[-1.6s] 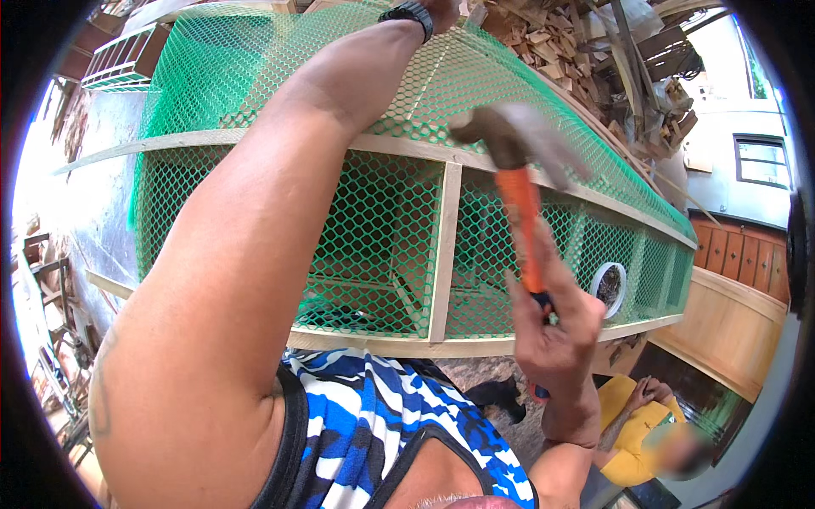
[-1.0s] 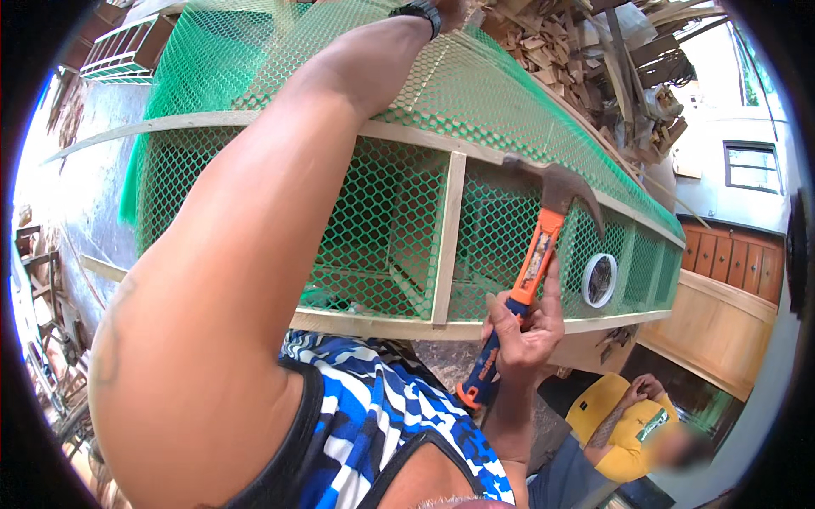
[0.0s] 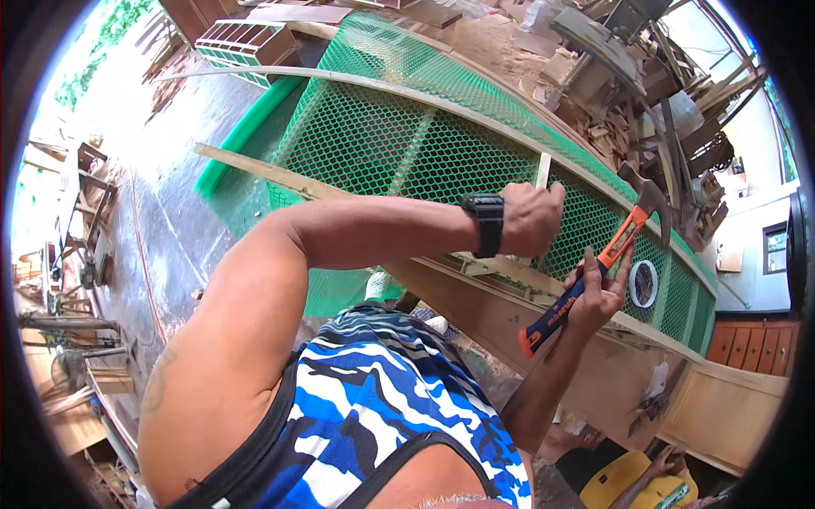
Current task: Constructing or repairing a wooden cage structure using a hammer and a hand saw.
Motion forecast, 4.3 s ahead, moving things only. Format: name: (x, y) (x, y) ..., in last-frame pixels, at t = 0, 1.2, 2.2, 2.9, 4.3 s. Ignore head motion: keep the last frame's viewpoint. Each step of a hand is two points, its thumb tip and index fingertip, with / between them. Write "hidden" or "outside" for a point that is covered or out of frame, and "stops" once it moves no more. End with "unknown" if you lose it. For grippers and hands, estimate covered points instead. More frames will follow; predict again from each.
short wooden stick: (537, 197) (410, 159) (414, 146) (416, 134) (416, 134)
left hand: (544, 220)/(544, 198) (417, 165)/(412, 138) (429, 152)/(421, 124) (619, 209)/(618, 198) (658, 250)/(651, 250)

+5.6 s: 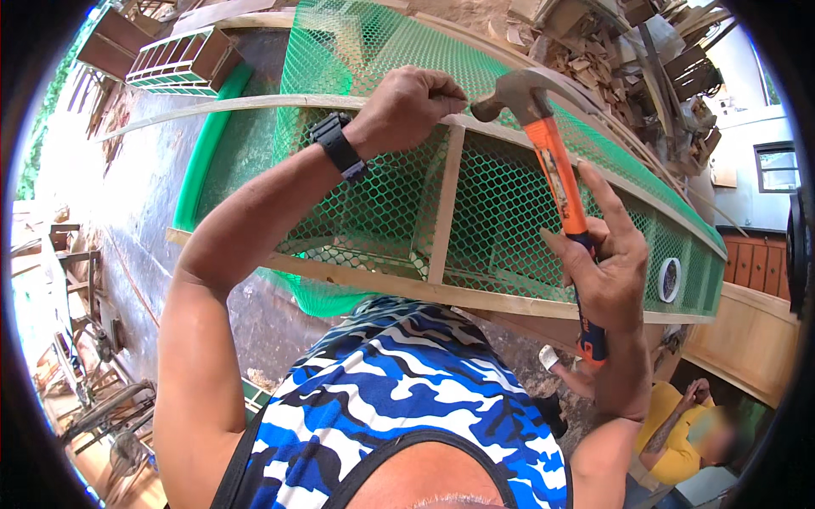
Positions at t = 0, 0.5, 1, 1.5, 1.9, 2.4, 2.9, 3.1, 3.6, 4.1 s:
orange and blue claw hammer: (568, 210) (567, 187) (560, 182) (558, 185) (575, 129) (565, 111) (558, 125) (545, 134) (500, 130) (507, 128)
green plastic mesh sheet: (465, 70) (465, 70) (465, 70) (465, 70) (465, 70) (453, 88) (472, 102) (464, 96) (457, 76) (460, 72)
left hand: (461, 109)/(456, 105) (458, 116)/(457, 110) (457, 120)/(456, 114) (455, 119)/(458, 112) (475, 25)/(453, 19) (474, 40)/(457, 26) (514, 18)/(491, 20) (505, 15)/(479, 16) (461, 32)/(473, 27) outside/(477, 1)
right hand: (559, 241)/(580, 169) (560, 216)/(570, 147) (554, 213)/(555, 151) (556, 213)/(553, 153) (560, 125)/(576, 88) (546, 96)/(563, 65) (536, 129)/(541, 111) (525, 146)/(527, 128) (490, 144)/(490, 123) (500, 144)/(491, 119)

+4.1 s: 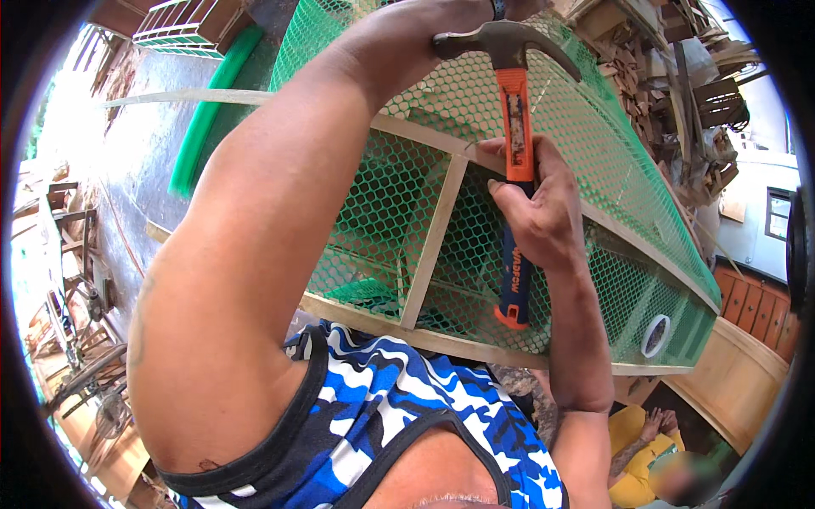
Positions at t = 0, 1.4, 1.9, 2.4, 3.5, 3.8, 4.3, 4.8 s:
orange and blue claw hammer: (518, 168) (559, 220) (581, 268) (597, 260) (543, 291) stops
green plastic mesh sheet: (471, 102) (494, 126) (483, 130) (490, 128) (464, 111) (449, 110) (466, 114) (466, 114)
small metal nail: (467, 146) (467, 146) (467, 146) (467, 146) (459, 144) (446, 138) (469, 143) (468, 146)
left hand: outside/(509, 1) (502, 88)/(509, 87) (502, 83)/(497, 79) (506, 78)/(500, 78) stops
right hand: (506, 184)/(501, 149) (551, 240)/(568, 163) (558, 293)/(589, 229) (583, 282)/(622, 209) (474, 152)/(470, 134) (454, 145)/(456, 132) (473, 145)/(485, 139) (473, 147)/(484, 143)

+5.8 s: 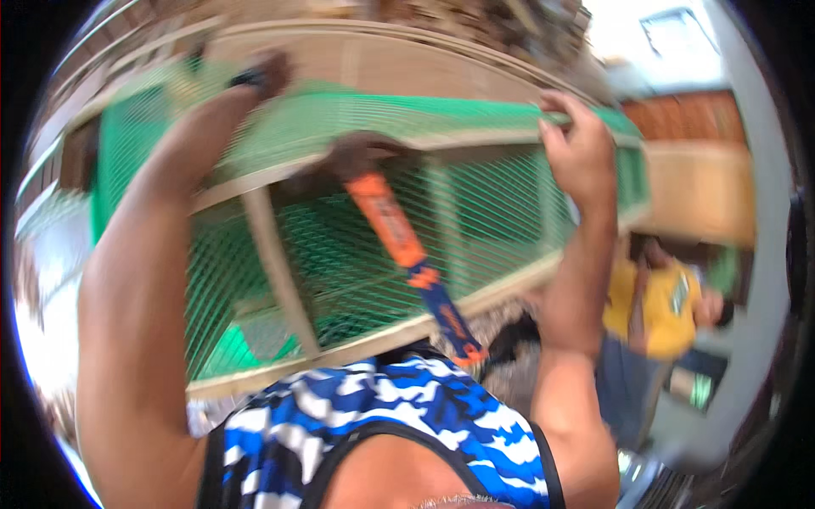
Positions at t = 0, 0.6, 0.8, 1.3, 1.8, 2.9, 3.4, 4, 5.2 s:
green plastic mesh sheet: (318, 121) (328, 108) (329, 108) (333, 105) (306, 111) (293, 123) (273, 121) (275, 120) (273, 113)
small metal nail: hidden hidden hidden hidden hidden (426, 148) (227, 175) (235, 174) (235, 188)
left hand: (295, 70)/(282, 73) (272, 63)/(252, 67) (270, 64)/(251, 68) (273, 63)/(253, 68) (262, 69)/(243, 73) (285, 61)/(275, 63) (277, 62)/(269, 66) (282, 58)/(275, 63) (281, 56)/(272, 59)
right hand: (548, 121)/(546, 96) (581, 196)/(582, 188) (575, 196)/(573, 187) (588, 195)/(584, 187) (587, 185)/(586, 185) (439, 131)/(427, 114) (239, 168)/(229, 166) (247, 167)/(239, 164) (248, 186)/(223, 168)

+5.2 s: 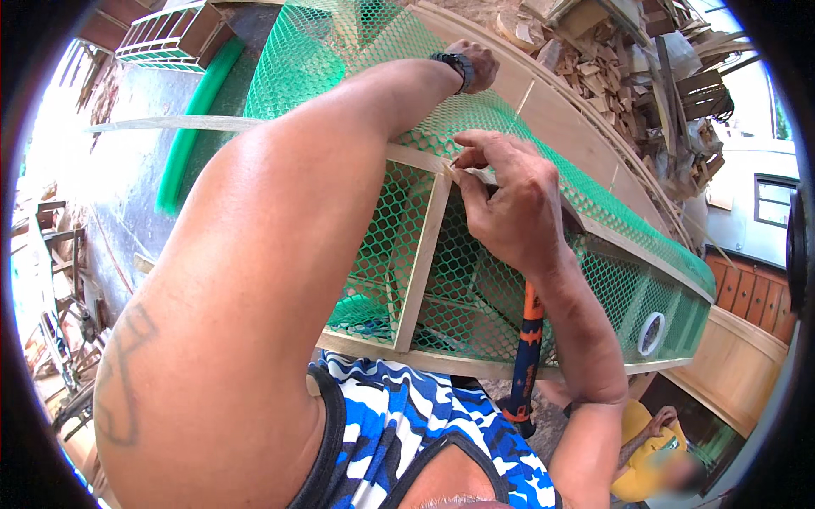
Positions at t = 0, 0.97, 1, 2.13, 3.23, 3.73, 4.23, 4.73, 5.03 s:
orange and blue claw hammer: (532, 312) (544, 206) (561, 216) (546, 207) (531, 261) (580, 265) (529, 265) (554, 295) (513, 298)
green plastic mesh sheet: (461, 117) (458, 125) (483, 135) (491, 133) (444, 120) (454, 128) (458, 116) (469, 123) (468, 108)
small metal nail: (452, 165) (480, 170) (480, 170) (480, 170) (480, 170) (480, 170) hidden hidden hidden
left hand: (496, 76)/(485, 72) (484, 60)/(478, 60) (514, 77)/(509, 76) (519, 95)/(533, 86) (494, 72)/(487, 74) (494, 65)/(484, 64) (505, 65)/(493, 67) (497, 66)/(485, 66) (507, 65)/(495, 64)
right hand: (465, 172)/(462, 145) (531, 208)/(518, 181) (536, 211)/(528, 189) (535, 214)/(528, 184) (532, 284)/(544, 205) (569, 280)/(593, 189) (555, 277)/(577, 196) (527, 286)/(560, 225) (502, 287)/(519, 225)

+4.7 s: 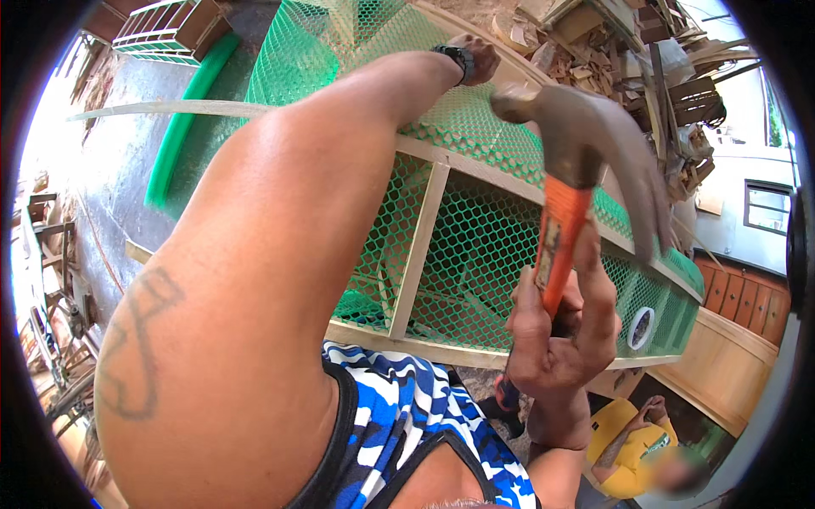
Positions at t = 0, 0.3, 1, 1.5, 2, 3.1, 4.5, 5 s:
orange and blue claw hammer: (553, 274) (514, 276) (557, 351) (543, 339) (525, 341) (529, 340) (533, 342) (470, 180)
short wooden stick: (419, 249) (419, 249) (419, 249) (437, 223) (196, 151) (252, 177) outside outside
green plastic mesh sheet: (465, 121) (464, 106) (400, 81) stops
left hand: (494, 67)/(482, 66) (503, 66)/(492, 65) (504, 30)/(488, 13) (447, 275)/(455, 231) (210, 182)/(206, 142) (266, 209)/(237, 189) outside outside
right hand: (524, 270)/(557, 209) (499, 272)/(517, 211) (548, 350)/(577, 318) (551, 329)/(562, 305) (532, 326)/(541, 303) (531, 326)/(540, 299) (530, 330)/(548, 294) (432, 139)/(448, 93)

